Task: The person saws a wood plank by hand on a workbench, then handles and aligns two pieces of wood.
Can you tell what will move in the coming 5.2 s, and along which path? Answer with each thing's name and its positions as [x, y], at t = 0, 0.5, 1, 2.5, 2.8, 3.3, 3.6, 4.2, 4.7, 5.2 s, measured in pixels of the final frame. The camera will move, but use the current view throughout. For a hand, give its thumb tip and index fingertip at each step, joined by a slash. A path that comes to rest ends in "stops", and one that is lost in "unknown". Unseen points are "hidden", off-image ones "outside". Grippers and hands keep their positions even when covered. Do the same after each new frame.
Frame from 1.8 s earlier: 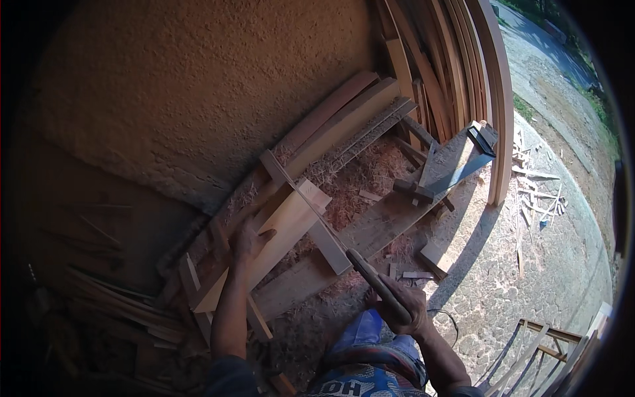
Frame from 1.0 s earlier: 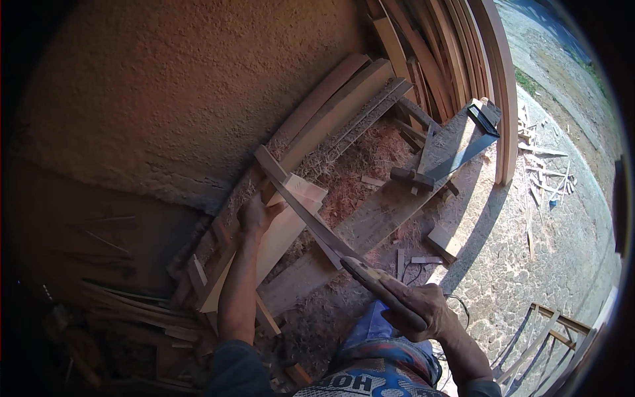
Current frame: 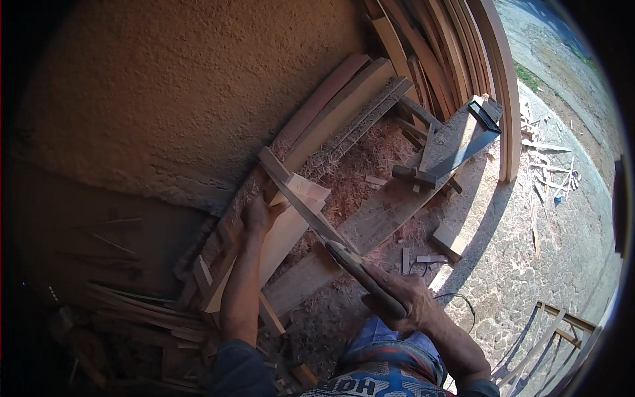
hand saw: [319, 236] [317, 232] [325, 238] [345, 211] [348, 190] [331, 194] [316, 172] [241, 214] [254, 195] [237, 210]
wide pale wooden panel with tenons: [275, 238] [276, 239] [276, 237] [254, 246] [270, 229] [280, 229] [264, 225] [251, 247] stops
left hand: [287, 207]/[271, 190] [286, 208]/[272, 192] [289, 213]/[269, 186] [274, 196]/[260, 189] [248, 199]/[243, 201] [258, 196]/[253, 192] [266, 238]/[256, 229] [276, 288]/[262, 283] [289, 321]/[275, 326] [311, 339]/[304, 345]
right hand: [373, 306]/[368, 270] [362, 294]/[357, 260] [377, 307]/[372, 267] [355, 313]/[353, 282] [336, 297]/[322, 280] [309, 275]/[302, 256] [332, 244]/[318, 233] [285, 203]/[271, 212] [284, 156]/[269, 168] [273, 178]/[256, 179]

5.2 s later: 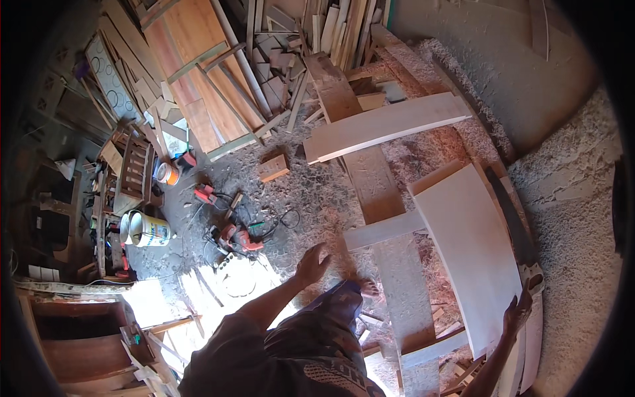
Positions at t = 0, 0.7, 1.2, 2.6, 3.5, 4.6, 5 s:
short reddish wood block: [273, 168] [273, 168] [273, 168] [273, 168] [276, 171] [305, 158] [308, 166]
dark hatchet: hidden [311, 155] [311, 155] [311, 155] [308, 158] [281, 141] [281, 141]
left hand: [331, 259]/[323, 242] [288, 171]/[298, 177] [319, 153]/[320, 158] [232, 235]/[234, 239] [267, 181]/[270, 169] [300, 173]/[300, 159] [302, 178]/[304, 164]
right hand: [518, 297]/[529, 280] [347, 283]/[358, 280] [363, 244]/[362, 243] [316, 209]/[325, 210] [316, 168]/[315, 158] [340, 164]/[338, 154] [345, 173]/[347, 167]

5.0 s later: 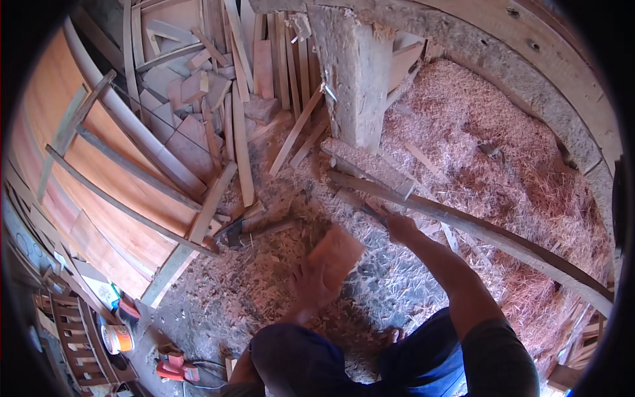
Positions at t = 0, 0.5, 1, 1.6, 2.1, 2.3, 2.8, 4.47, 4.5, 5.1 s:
short reddish wood block: [334, 256] [328, 253] [323, 261] [323, 251] stops
left hand: [334, 284]/[322, 255] [322, 272]/[310, 246] [346, 315]/[346, 309] outside/[468, 384] unknown
right hand: [392, 227]/[388, 215] [398, 221]/[393, 209] [402, 316]/[403, 302] outside unknown

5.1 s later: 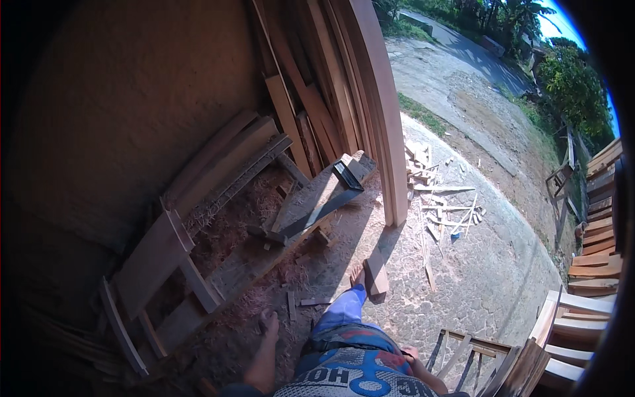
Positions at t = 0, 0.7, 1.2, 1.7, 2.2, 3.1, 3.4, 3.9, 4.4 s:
pair of long mortised planks: [382, 99] [382, 99] [335, 34] [322, 26] [339, 19] [390, 153] [346, 193] [314, 199] [269, 259]
left hand: [275, 313]/[268, 310] [327, 228]/[323, 231] [313, 200]/[307, 206] [331, 195]/[323, 204] [377, 178]/[363, 182] [558, 173]/[429, 103] [465, 369]/[355, 326] [384, 375]/[281, 351] outside/[266, 382]
right hand: [398, 349]/[397, 347] [402, 135]/[401, 135] [360, 39]/[356, 35] [360, 37]/[351, 29] [386, 40]/[376, 33] [438, 203]/[409, 138] [416, 246]/[393, 193] [404, 265]/[382, 229] [384, 298]/[343, 250]

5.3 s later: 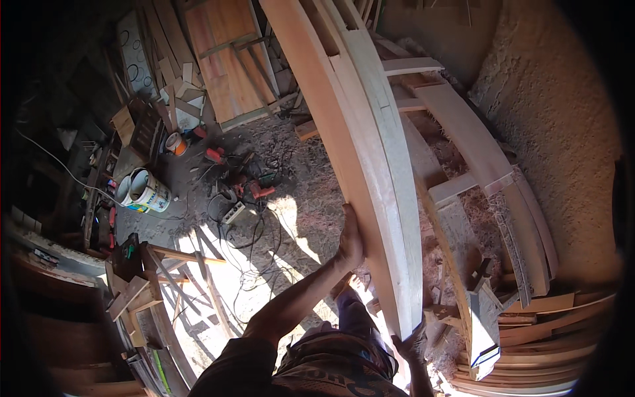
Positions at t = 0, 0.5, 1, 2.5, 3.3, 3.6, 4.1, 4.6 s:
wide pale wooden panel with tenons: [468, 131] [468, 131] [468, 131] [468, 131] [468, 131] [462, 131] [460, 104] [394, 48]
pair of long mortised planks: [372, 164] [307, 173] [330, 177] [324, 158] [314, 136] stops
left hand: [342, 209]/[370, 201] [309, 177]/[326, 178] [317, 162]/[330, 167] [289, 202]/[290, 205] [298, 140]/[300, 146] [359, 109]/[360, 117] [406, 107]/[410, 117] [354, 67]/[362, 69]
right hand: [394, 338]/[423, 315] [367, 287]/[380, 269] [355, 242]/[366, 229] [338, 194]/[348, 192] [461, 168]/[454, 182] [467, 170]/[462, 173] [457, 144]/[459, 146] [418, 84]/[413, 83]

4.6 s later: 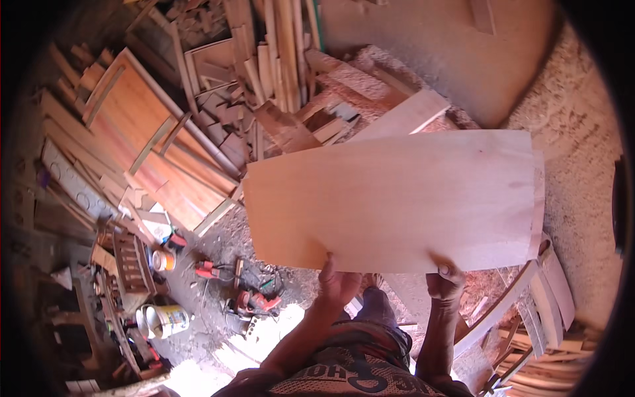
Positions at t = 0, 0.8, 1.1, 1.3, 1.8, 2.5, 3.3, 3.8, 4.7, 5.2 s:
wide pale wooden panel with tenons: [395, 203] [193, 279] [206, 265] [213, 258] [220, 257] [226, 211] [249, 177] [249, 177] [263, 173] [274, 172]
left hand: [325, 255]/[338, 239] [198, 306]/[202, 305] [214, 290]/[212, 289] [222, 285]/[217, 284] [229, 273]/[219, 272] [247, 225]/[241, 225] [258, 198]/[232, 197] [261, 201]/[234, 200] [269, 197]/[241, 197] [265, 193]/[244, 195]
right hand: [441, 270]/[432, 248] [237, 261]/[239, 267] [261, 241]/[261, 246] [265, 236]/[263, 242] [266, 231]/[261, 236] [280, 214]/[275, 223] [266, 216]/[262, 204] [267, 219]/[264, 207] [287, 209]/[283, 199] [295, 204]/[291, 195]

